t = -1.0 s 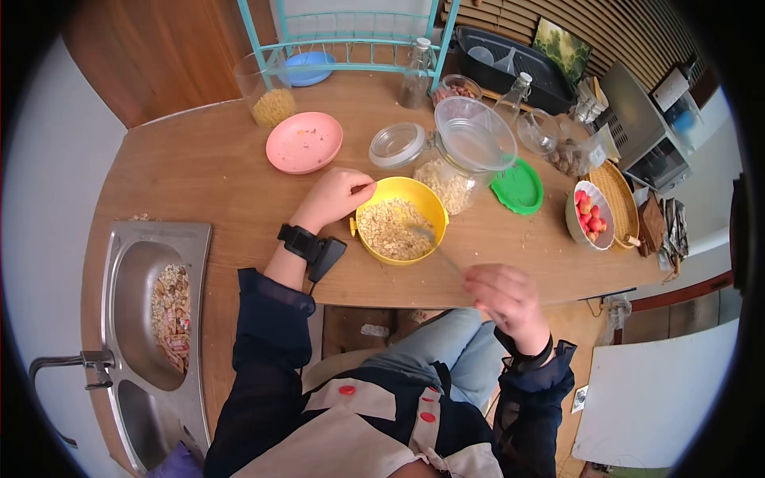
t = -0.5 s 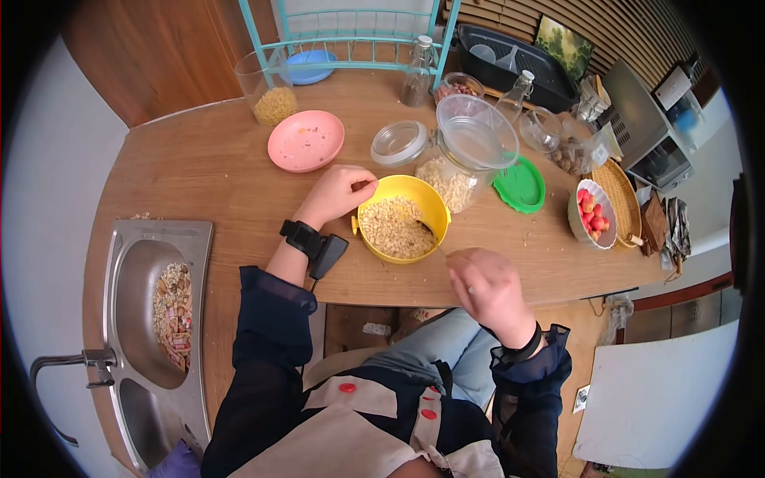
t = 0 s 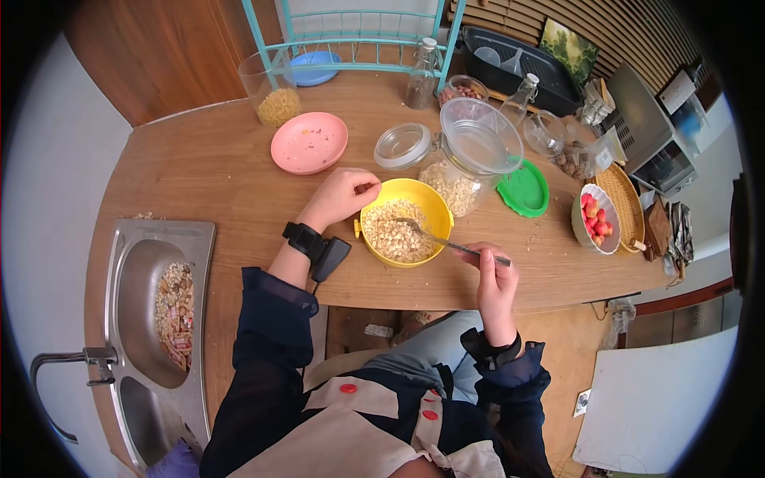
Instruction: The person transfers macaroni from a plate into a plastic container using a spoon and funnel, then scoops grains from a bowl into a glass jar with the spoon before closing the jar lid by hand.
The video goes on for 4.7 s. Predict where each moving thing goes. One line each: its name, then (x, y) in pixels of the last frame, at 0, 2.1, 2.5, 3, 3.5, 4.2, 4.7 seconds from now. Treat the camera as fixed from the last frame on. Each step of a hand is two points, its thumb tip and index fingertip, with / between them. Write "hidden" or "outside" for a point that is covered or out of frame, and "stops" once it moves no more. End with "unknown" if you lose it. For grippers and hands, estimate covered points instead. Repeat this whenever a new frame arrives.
metal spoon: (452, 244) (458, 240) (468, 228) (464, 230) (473, 204) (543, 142) (550, 148)
right hand: (483, 250)/(468, 251) (503, 245)/(490, 245) (516, 231)/(501, 232) (511, 232)/(497, 233) (533, 202)/(517, 203) (596, 160)/(578, 156) (598, 164)/(580, 162)

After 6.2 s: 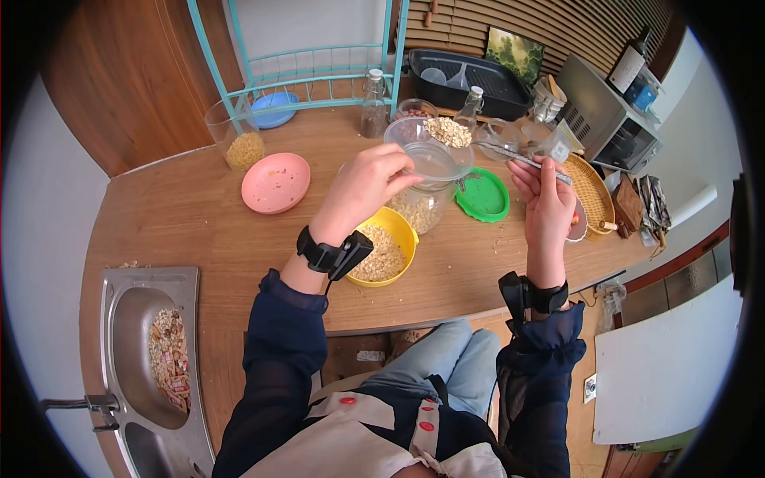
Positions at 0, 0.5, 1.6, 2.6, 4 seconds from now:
metal spoon: (501, 151) (499, 149) (499, 148) (495, 159) (413, 252)
left hand: (416, 179)/(406, 171) (416, 178)/(406, 171) (415, 179)/(406, 170) (414, 178)/(406, 170) (343, 220)/(337, 225)
right hand: (550, 159)/(533, 158) (550, 160)/(532, 157) (549, 161)/(529, 156) (517, 188)/(513, 175) (434, 278)/(435, 269)

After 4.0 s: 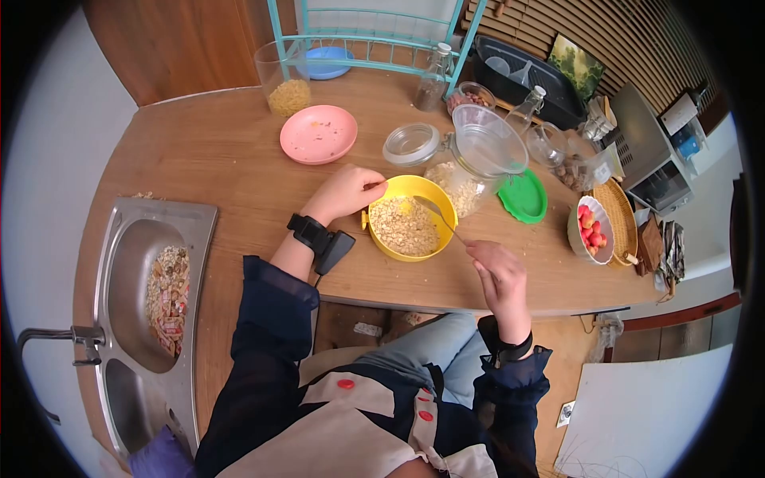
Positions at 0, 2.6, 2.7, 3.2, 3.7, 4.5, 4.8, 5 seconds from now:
metal spoon: (455, 234) hidden (470, 238) (498, 204) (546, 182) (563, 160) stops
left hand: (386, 185)/(378, 190) (386, 188)/(383, 185) (386, 188)/(383, 186) (396, 148)/(384, 152) (458, 144)/(475, 133) (467, 155)/(466, 147) stops

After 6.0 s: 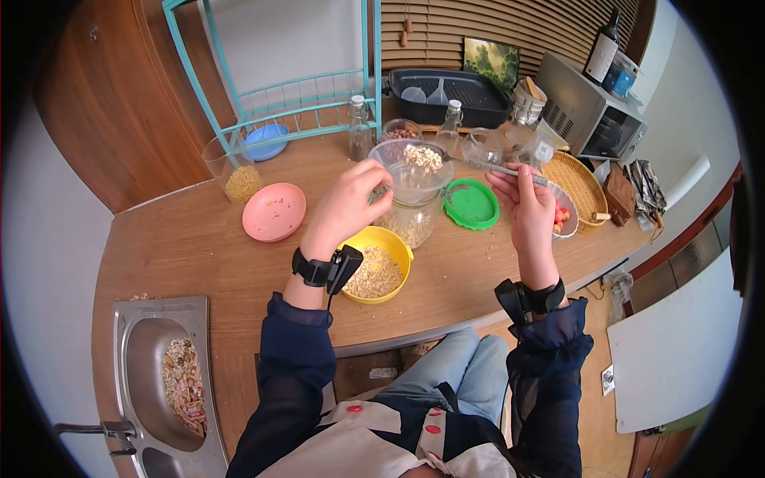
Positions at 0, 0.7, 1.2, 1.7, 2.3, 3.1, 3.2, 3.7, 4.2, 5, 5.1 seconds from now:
metal spoon: (478, 164) (474, 164) (462, 220) (398, 281) (390, 294) (406, 276) (406, 277) (406, 280) (416, 271) (420, 266) (422, 261)
left hand: (387, 193)/(386, 184) (388, 193)/(387, 185) (391, 197)/(390, 182) (332, 247)/(324, 238) (342, 245)/(340, 247) stops
right hand: (524, 166)/(508, 165) (516, 175)/(500, 169) (482, 268)/(482, 255) (423, 309)/(421, 297) (422, 318)/(416, 307) (438, 274)/(428, 276) (437, 275)/(427, 277) (440, 269)/(428, 274) (455, 260)/(443, 264) (461, 256)/(449, 259) (463, 250)/(451, 253)

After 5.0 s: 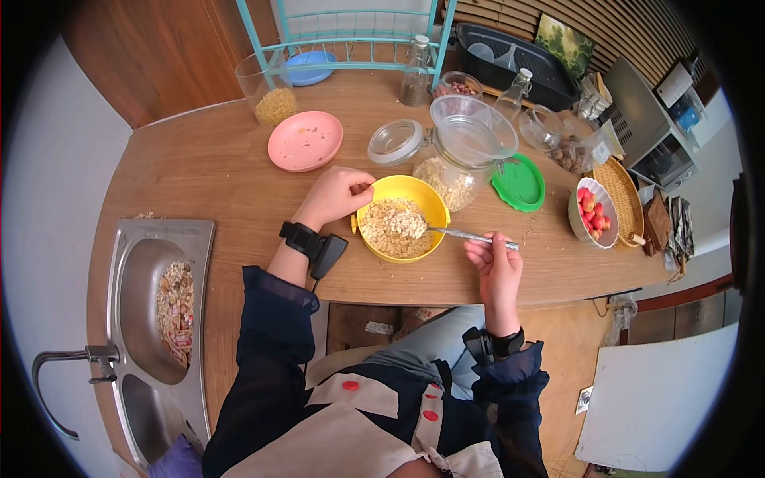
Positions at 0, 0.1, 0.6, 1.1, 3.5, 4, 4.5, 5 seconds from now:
metal spoon: (455, 233) (459, 229) (498, 148) (538, 136) (543, 137) (539, 141) (541, 142) (548, 146)
right hand: (501, 234)/(487, 235) (506, 229)/(492, 229) (567, 157)/(548, 155) (588, 151)/(569, 149) (592, 158)/(572, 152) (589, 159)/(570, 153) (590, 164)/(571, 155) (594, 170)/(575, 160)

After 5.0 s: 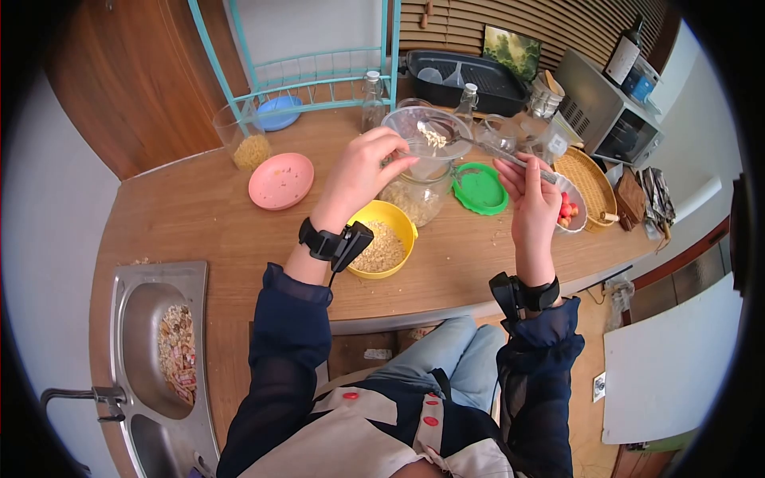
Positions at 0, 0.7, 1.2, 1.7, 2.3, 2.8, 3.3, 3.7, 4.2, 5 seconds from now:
metal spoon: (489, 148) (471, 171) (481, 179) (411, 256) (389, 266) (424, 262) (443, 273) (451, 253) (434, 272) (441, 265)
yellow bowl of oats: (379, 240) (379, 240) (379, 240) (379, 240) (373, 237) (379, 240) (384, 238) (394, 242) stops
left hand: (411, 161)/(403, 153) (456, 293)/(454, 272) (504, 348)/(503, 343) (411, 311)/(396, 303) (341, 244)/(345, 248) (340, 238)/(338, 235) (345, 237)/(340, 230) (355, 242)/(350, 232) (358, 242)/(355, 235) (356, 240)/(361, 240)
right hand: (535, 159)/(517, 155) (481, 214)/(487, 199) (484, 215)/(492, 201) (441, 280)/(437, 273) (410, 286)/(407, 276) (439, 291)/(439, 278) (466, 275)/(460, 278) (493, 256)/(480, 256) (473, 278)/(460, 278) (486, 263)/(471, 265)

